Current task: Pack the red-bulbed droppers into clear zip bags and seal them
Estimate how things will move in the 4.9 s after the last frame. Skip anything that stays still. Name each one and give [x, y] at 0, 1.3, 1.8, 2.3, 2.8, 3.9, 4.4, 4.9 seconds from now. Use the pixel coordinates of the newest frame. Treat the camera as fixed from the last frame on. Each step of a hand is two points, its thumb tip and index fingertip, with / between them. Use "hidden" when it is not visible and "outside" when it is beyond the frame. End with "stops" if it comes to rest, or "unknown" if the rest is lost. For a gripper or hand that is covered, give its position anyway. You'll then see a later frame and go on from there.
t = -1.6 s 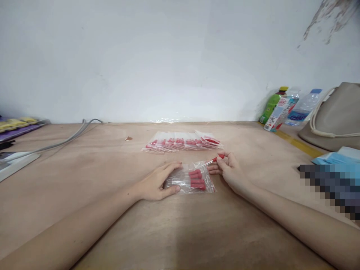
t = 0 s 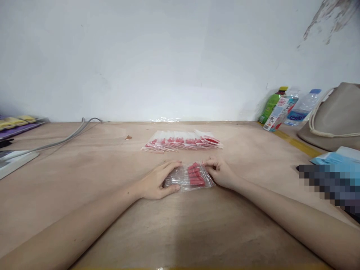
clear zip bag of droppers: [190, 176] [189, 166] [190, 166] [189, 163] [189, 164] [187, 164] [189, 166] [234, 143]
left hand: [178, 188]/[184, 165] [182, 191]/[187, 177] [178, 181]/[182, 177] [177, 173]/[177, 174] [179, 175]/[177, 175] [176, 174]/[177, 174] [181, 179]/[178, 177] [189, 151]/[187, 138]
right hand: [201, 167]/[196, 171] [205, 182]/[201, 178] [207, 174]/[206, 177] [204, 171]/[205, 173] [203, 169]/[203, 173] [201, 170]/[201, 173] [199, 174]/[194, 170] [241, 140]/[243, 144]

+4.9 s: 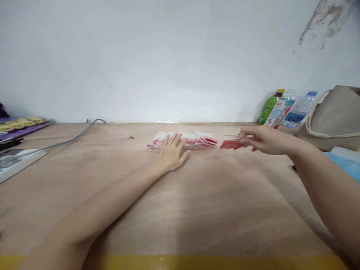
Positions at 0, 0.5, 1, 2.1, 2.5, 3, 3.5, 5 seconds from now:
stack of filled zip bags: [183, 141] [183, 142] [162, 143] [146, 142] stops
clear zip bag of droppers: hidden hidden hidden [197, 147] [198, 147] [198, 145] [198, 144] [217, 141]
left hand: [189, 151]/[187, 139] [200, 149]/[198, 140] [177, 149]/[178, 141] [188, 155]/[187, 157] [189, 154]/[187, 157] [203, 153]/[202, 154] [204, 153]/[202, 154] [181, 150]/[177, 141]
right hand: [240, 141]/[242, 144] [246, 155]/[245, 152] [192, 143]/[186, 138] [210, 153]/[209, 155] [210, 152]/[209, 154] [207, 152]/[206, 154] [208, 152]/[209, 154] [231, 142]/[227, 143]

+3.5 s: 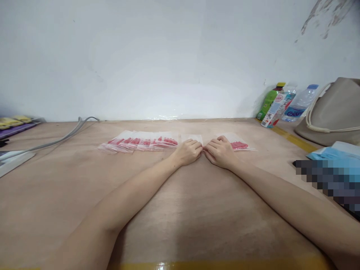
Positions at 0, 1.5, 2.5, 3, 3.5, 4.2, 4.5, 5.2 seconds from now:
clear zip bag of droppers: [196, 142] [215, 137] [232, 141] [232, 141] [232, 141] [232, 141] [232, 141] hidden
clear zip bag of droppers: hidden [169, 141] [192, 143] [193, 143] [192, 142] [194, 143] [193, 144] [220, 132]
left hand: [202, 150]/[200, 152] [178, 148]/[174, 138] [185, 152]/[189, 147] [183, 150]/[182, 153] [196, 150]/[195, 152] [186, 149]/[183, 151] [182, 147]/[181, 151] [172, 150]/[169, 143]
right hand: [205, 149]/[206, 152] [229, 138]/[226, 140] [202, 148]/[204, 151] [209, 146]/[207, 151] [200, 149]/[200, 150] [208, 147]/[208, 150] [208, 146]/[208, 149] [233, 136]/[229, 135]

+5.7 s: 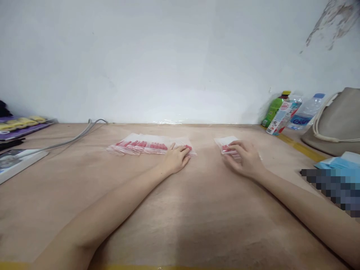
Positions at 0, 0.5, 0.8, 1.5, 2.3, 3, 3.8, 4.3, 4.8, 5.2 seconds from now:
clear zip bag of droppers: [182, 147] [190, 149] [192, 148] [192, 148] [193, 147] [193, 146] [194, 148] [194, 148] [217, 135] [228, 145]
clear zip bag of droppers: hidden hidden hidden hidden hidden hidden hidden hidden [159, 146] [168, 147]
left hand: [190, 156]/[192, 150] [188, 158]/[194, 151] [186, 160]/[188, 156] [188, 155]/[187, 157] [198, 154]/[196, 156] [198, 153]/[198, 154] [187, 153]/[184, 155] [186, 154]/[186, 155] [167, 154]/[164, 145] [174, 156]/[173, 151]
right hand: [228, 156]/[228, 150] [201, 151]/[201, 154] [206, 152]/[205, 155] [205, 151]/[204, 156] [202, 152]/[202, 155] [201, 150]/[203, 153] [207, 150]/[208, 153] [203, 153]/[204, 153] [233, 140]/[228, 134] [254, 155]/[255, 152]

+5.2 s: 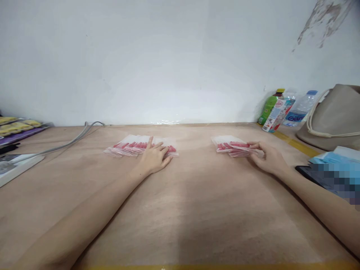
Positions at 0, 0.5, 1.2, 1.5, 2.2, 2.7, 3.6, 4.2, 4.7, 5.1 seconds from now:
clear zip bag of droppers: [166, 147] [187, 150] [186, 149] [187, 149] [188, 146] [189, 148] [204, 144] [212, 144] stops
clear zip bag of droppers: hidden hidden hidden hidden hidden hidden [149, 145] [161, 147] [182, 146] [186, 149]
left hand: [172, 156]/[171, 151] [186, 160]/[188, 149] [181, 157]/[183, 155] [185, 158]/[188, 155] [194, 153]/[192, 154] [182, 153]/[180, 154] [171, 151]/[166, 141] [175, 155]/[171, 148] [183, 155]/[186, 149] [179, 158]/[184, 153]
right hand: [251, 152]/[252, 150] [197, 160]/[195, 154] [198, 154]/[196, 156] [197, 153]/[196, 155] [196, 153]/[198, 154] [202, 152]/[204, 154] [216, 145]/[213, 150] [209, 157]/[205, 157] [196, 156]/[192, 145] [200, 155]/[196, 156]

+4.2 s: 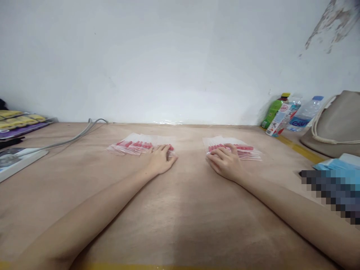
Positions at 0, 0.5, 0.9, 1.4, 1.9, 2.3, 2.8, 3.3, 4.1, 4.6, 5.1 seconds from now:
clear zip bag of droppers: [163, 146] [185, 146] [188, 149] [189, 149] [189, 148] [189, 147] [191, 148] [190, 149] [212, 144] stops
clear zip bag of droppers: hidden hidden hidden hidden hidden hidden hidden hidden [144, 145] [181, 148] [186, 149]
left hand: [177, 155]/[173, 148] [185, 155]/[188, 149] [181, 159]/[186, 153] [183, 155]/[184, 156] [193, 157]/[195, 156] [193, 156]/[194, 157] [182, 153]/[180, 155] [182, 157]/[181, 158] [154, 152]/[148, 147] [182, 158]/[185, 150] [181, 155]/[188, 151]
right hand: [211, 159]/[207, 159] [198, 156]/[194, 146] [202, 156]/[198, 157] [200, 156]/[198, 157] [198, 154]/[197, 156] [197, 155]/[196, 155] [203, 153]/[203, 155] [201, 155]/[199, 154] [216, 153]/[217, 147] [193, 159]/[189, 153] [195, 158]/[192, 156]

